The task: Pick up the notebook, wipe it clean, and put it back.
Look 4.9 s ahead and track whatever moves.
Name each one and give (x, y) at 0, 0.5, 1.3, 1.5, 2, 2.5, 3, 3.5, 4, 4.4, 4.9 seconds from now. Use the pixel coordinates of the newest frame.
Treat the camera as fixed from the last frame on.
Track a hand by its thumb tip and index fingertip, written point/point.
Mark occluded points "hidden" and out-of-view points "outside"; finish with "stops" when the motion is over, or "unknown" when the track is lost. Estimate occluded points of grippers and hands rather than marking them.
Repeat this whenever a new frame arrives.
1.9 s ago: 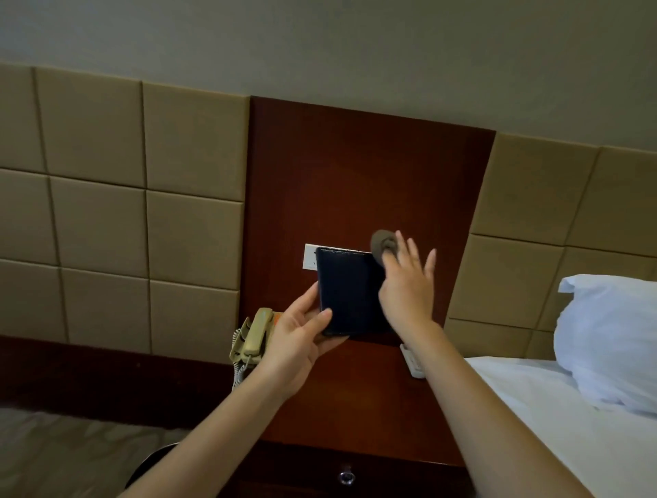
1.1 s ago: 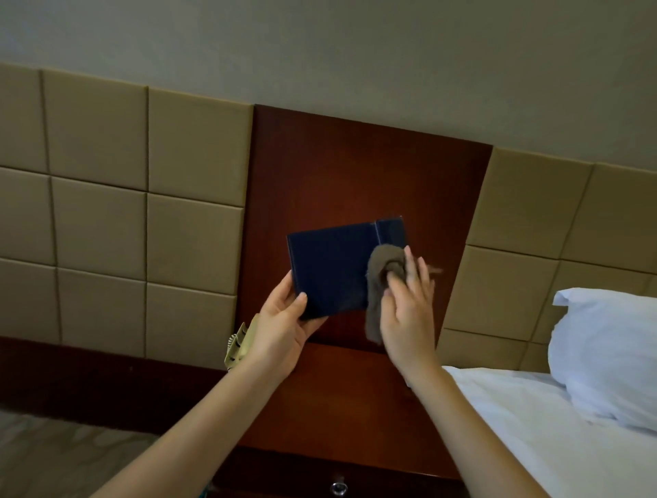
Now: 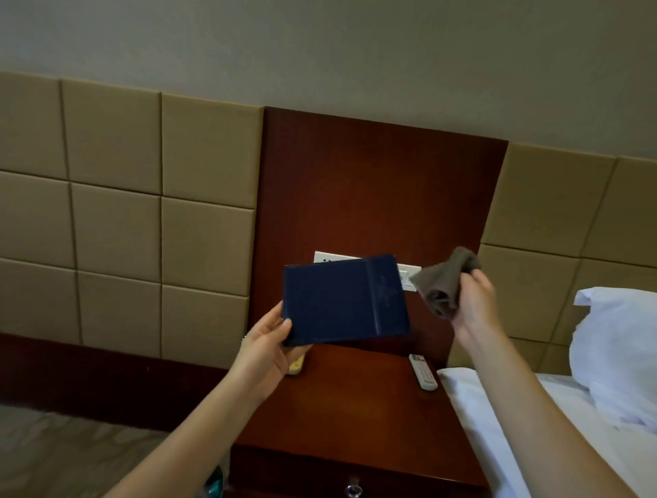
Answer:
dark blue notebook: (345, 301) (344, 294) (336, 315) (343, 318) (337, 326) (327, 311) (322, 307) (333, 341) (326, 351) (330, 366) (352, 378)
gray-brown cleaning cloth: (443, 282) (390, 297) (397, 293) (379, 292) (370, 270) (366, 272) (366, 286) (333, 293) (357, 325) (423, 403) (402, 444)
left hand: (293, 322)/(296, 297) (299, 319)/(292, 290) (288, 276)/(312, 285) (300, 278)/(330, 287) (292, 280)/(324, 283) (285, 270)/(316, 266) (267, 274)/(308, 273) (282, 299)/(318, 301) (274, 319)/(303, 322) (283, 339)/(301, 343) (326, 345)/(330, 358)
right hand: (455, 274)/(451, 260) (395, 284)/(396, 275) (400, 301)/(399, 285) (386, 309)/(384, 310) (368, 283)/(361, 296) (363, 289)/(356, 294) (363, 305)/(349, 313) (338, 313)/(334, 325) (366, 352)/(353, 345) (428, 406)/(425, 393) (402, 428)/(405, 418)

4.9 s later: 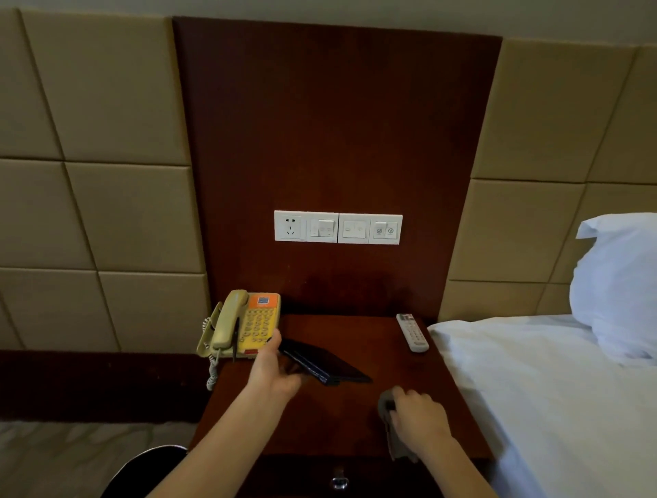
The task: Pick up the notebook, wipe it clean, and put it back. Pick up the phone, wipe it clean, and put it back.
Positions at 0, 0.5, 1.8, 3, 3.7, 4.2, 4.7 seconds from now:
dark blue notebook: (323, 362) (367, 347) (383, 337) stops
gray-brown cleaning cloth: (391, 423) (398, 425) (398, 423) (349, 317) (330, 307) (275, 320) (253, 312)
black pen: (236, 339) (236, 339) (236, 339) (236, 339) (237, 339) (237, 339) (266, 294)
left hand: (286, 327)/(295, 339) (341, 313)/(341, 326) (356, 354)/(363, 340) (364, 354)/(368, 353) (277, 317)/(278, 314) (239, 354)/(233, 371) (261, 331)/(274, 330)
right hand: (389, 407)/(393, 394) (399, 362)/(399, 354) (374, 405)/(397, 398) (353, 327)/(342, 312) (338, 299)/(342, 293) (283, 313)/(290, 307) (265, 315)/(269, 313)

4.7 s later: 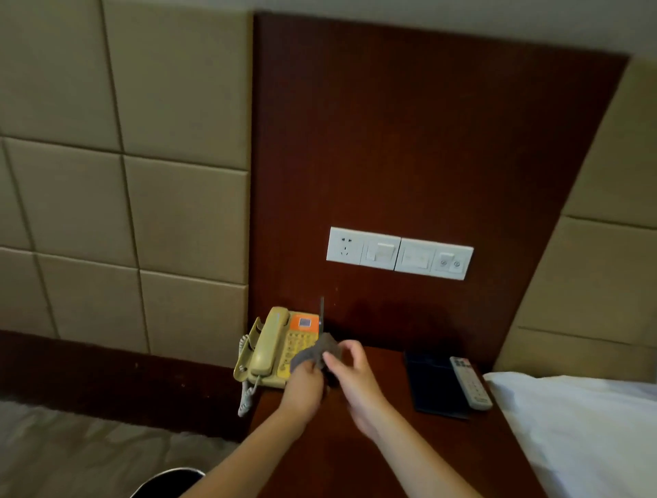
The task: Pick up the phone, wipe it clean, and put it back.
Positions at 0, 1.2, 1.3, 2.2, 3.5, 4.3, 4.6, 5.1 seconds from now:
gray-brown cleaning cloth: (317, 354) (424, 279) (421, 324) (490, 369) (484, 469) (443, 451) (424, 463) (333, 391)
black pen: (321, 323) hidden hidden (397, 326) (410, 384) hidden hidden hidden
left hand: (315, 369)/(332, 372) (438, 319)/(420, 376) (377, 258)/(363, 291) (356, 243)/(369, 262) (387, 346)/(388, 359) (439, 389)/(429, 379) (403, 380)/(400, 376) (258, 366)/(241, 351)
right hand: (324, 354)/(329, 351) (436, 270)/(454, 267) (432, 300)/(442, 290) (510, 350)/(506, 338) (491, 450)/(500, 439) (454, 444)/(448, 417) (427, 453)/(423, 426) (345, 377)/(346, 358)

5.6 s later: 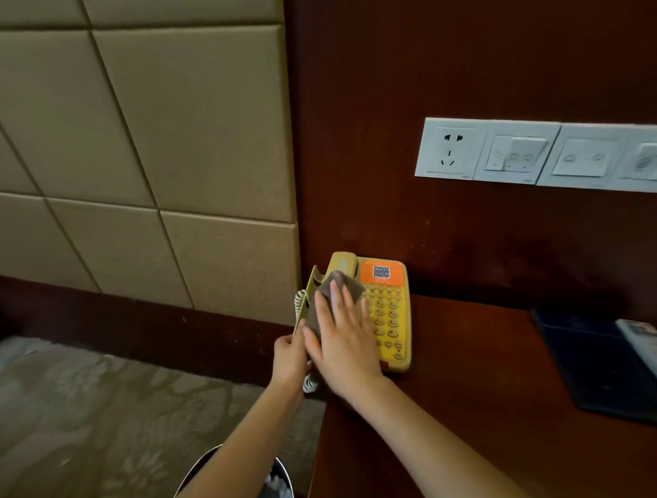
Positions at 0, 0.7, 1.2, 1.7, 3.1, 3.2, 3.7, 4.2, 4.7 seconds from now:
gray-brown cleaning cloth: (334, 298) (336, 311) (468, 303) (459, 326) stops
yellow corded telephone: (364, 311) (364, 311) (364, 311) (357, 310) (355, 323) (353, 324) (361, 328) stops
left hand: (304, 321)/(322, 334) (303, 313)/(310, 331) (343, 325)/(346, 335) (329, 325)/(339, 340) (326, 352)/(327, 352) (322, 355)/(323, 353) (334, 350)/(330, 357) (315, 345)/(324, 345) (314, 363)/(325, 349)
right hand: (304, 323)/(319, 299) (323, 282)/(321, 259) (500, 270)/(491, 260) (440, 344)/(444, 318) stops

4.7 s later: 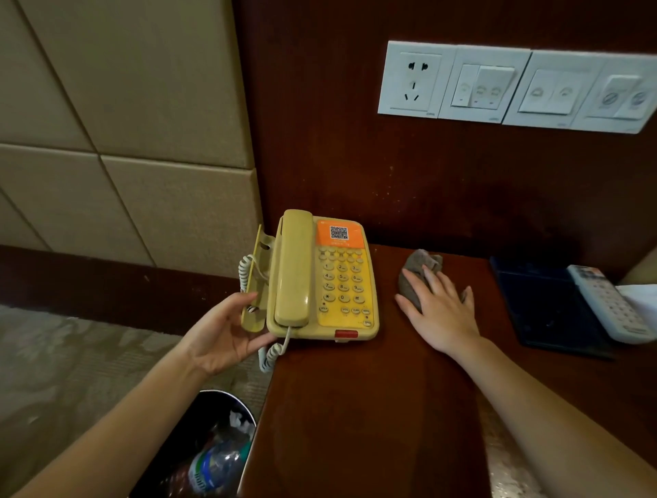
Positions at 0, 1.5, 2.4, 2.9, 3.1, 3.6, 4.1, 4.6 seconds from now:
gray-brown cleaning cloth: (417, 274) (406, 268) (324, 285) (325, 267) (292, 310) (320, 246) (353, 229) (336, 267)
yellow corded telephone: (317, 276) (303, 292) (230, 241) (235, 235) (239, 232) (252, 238) (244, 244) (246, 255)
left hand: (261, 306)/(281, 297) (260, 320)/(270, 309) (179, 278)/(187, 280) (186, 270)/(192, 273) (188, 281)/(200, 271) (201, 279)/(217, 273) (194, 288)/(208, 282) (209, 296)/(207, 293)
right hand: (397, 293)/(404, 266) (382, 284)/(391, 260) (330, 309)/(316, 287) (318, 292)/(310, 268) (295, 324)/(277, 301) (303, 276)/(297, 254) (371, 249)/(373, 231) (356, 288)/(352, 267)

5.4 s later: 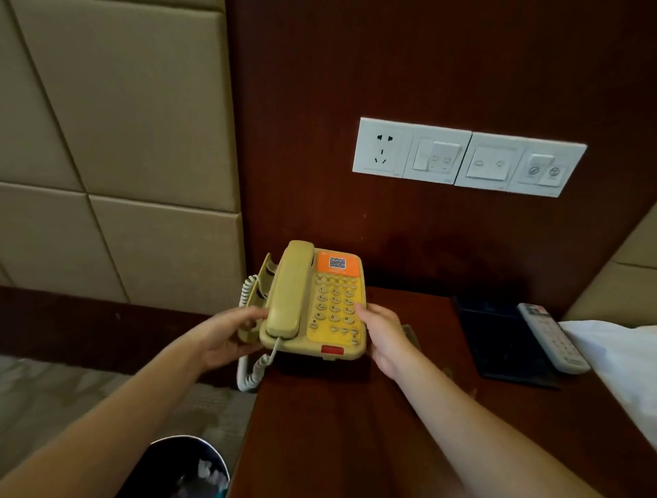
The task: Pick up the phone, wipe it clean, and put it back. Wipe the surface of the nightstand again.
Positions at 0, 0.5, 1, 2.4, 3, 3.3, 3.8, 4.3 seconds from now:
gray-brown cleaning cloth: (413, 339) (413, 339) (410, 363) outside outside outside outside outside
yellow corded telephone: (312, 301) (320, 302) (325, 305) stops
left hand: (276, 308)/(275, 315) (280, 318)/(282, 319) (271, 296)/(267, 284) (530, 485)/(550, 472) outside/(593, 493) outside outside outside
right hand: (358, 306)/(346, 304) (365, 304)/(360, 311) (410, 348)/(420, 329) outside outside outside outside/(593, 471) outside

